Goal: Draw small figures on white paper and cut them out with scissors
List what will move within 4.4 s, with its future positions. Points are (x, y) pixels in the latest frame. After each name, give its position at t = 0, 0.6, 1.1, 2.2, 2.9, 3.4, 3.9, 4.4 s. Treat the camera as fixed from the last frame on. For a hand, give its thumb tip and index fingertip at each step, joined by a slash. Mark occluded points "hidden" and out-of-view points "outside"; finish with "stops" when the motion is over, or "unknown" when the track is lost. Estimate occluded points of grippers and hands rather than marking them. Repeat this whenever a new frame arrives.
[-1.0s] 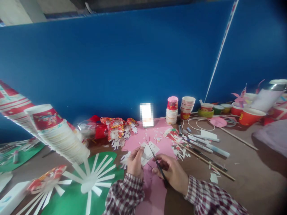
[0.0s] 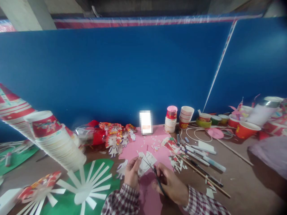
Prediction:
right hand: (154, 185)/(160, 177) (151, 185)/(162, 177) (153, 181)/(163, 178) (153, 185)/(161, 178) (153, 182)/(157, 169) (153, 181)/(157, 167) (153, 181)/(157, 167) (156, 172)/(162, 175)

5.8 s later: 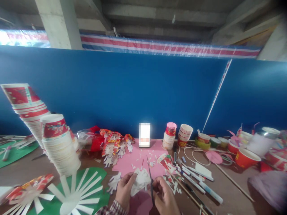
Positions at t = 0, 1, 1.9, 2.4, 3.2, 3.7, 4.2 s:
right hand: (151, 190)/(153, 190) (152, 191)/(153, 189) (150, 192)/(152, 189) (149, 192)/(152, 189) (148, 194)/(151, 189) (147, 194)/(151, 187) (146, 196)/(149, 187)

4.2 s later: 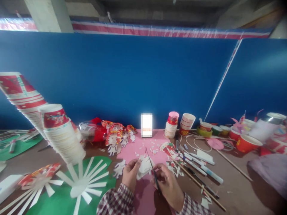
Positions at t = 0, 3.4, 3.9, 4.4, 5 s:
black-handled scissors: (154, 171) (148, 176) stops
right hand: (150, 179)/(153, 171) (144, 184)/(147, 178) stops

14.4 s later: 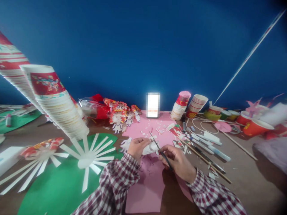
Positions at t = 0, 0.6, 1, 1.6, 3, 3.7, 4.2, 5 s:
black-handled scissors: (161, 152) (162, 151) (172, 143) (177, 141) (162, 151) stops
white paper with drawn figures: (150, 146) (150, 145) (159, 150) (164, 147) (152, 143) stops
left hand: (151, 139)/(152, 141) (150, 137)/(150, 140) (158, 145)/(155, 142) (158, 141)/(158, 139) (154, 138)/(154, 139) stops
right hand: (158, 158)/(160, 156) (160, 156)/(162, 154) (167, 149)/(169, 138) (171, 142)/(173, 138) (159, 154)/(156, 151) (161, 155)/(157, 153) stops

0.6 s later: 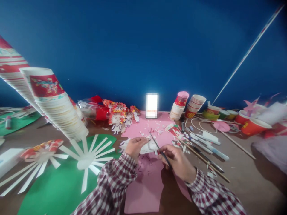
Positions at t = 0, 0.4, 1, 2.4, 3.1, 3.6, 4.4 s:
black-handled scissors: (161, 151) (171, 143) (175, 141) (161, 151) stops
white paper with drawn figures: (149, 146) (157, 150) (162, 147) (150, 143) stops
left hand: (149, 138)/(149, 140) (156, 145)/(154, 142) (157, 141)/(156, 139) (152, 139)/(152, 139) stops
right hand: (158, 156)/(161, 154) (166, 149)/(167, 139) (170, 142)/(171, 138) (158, 154)/(155, 151) stops

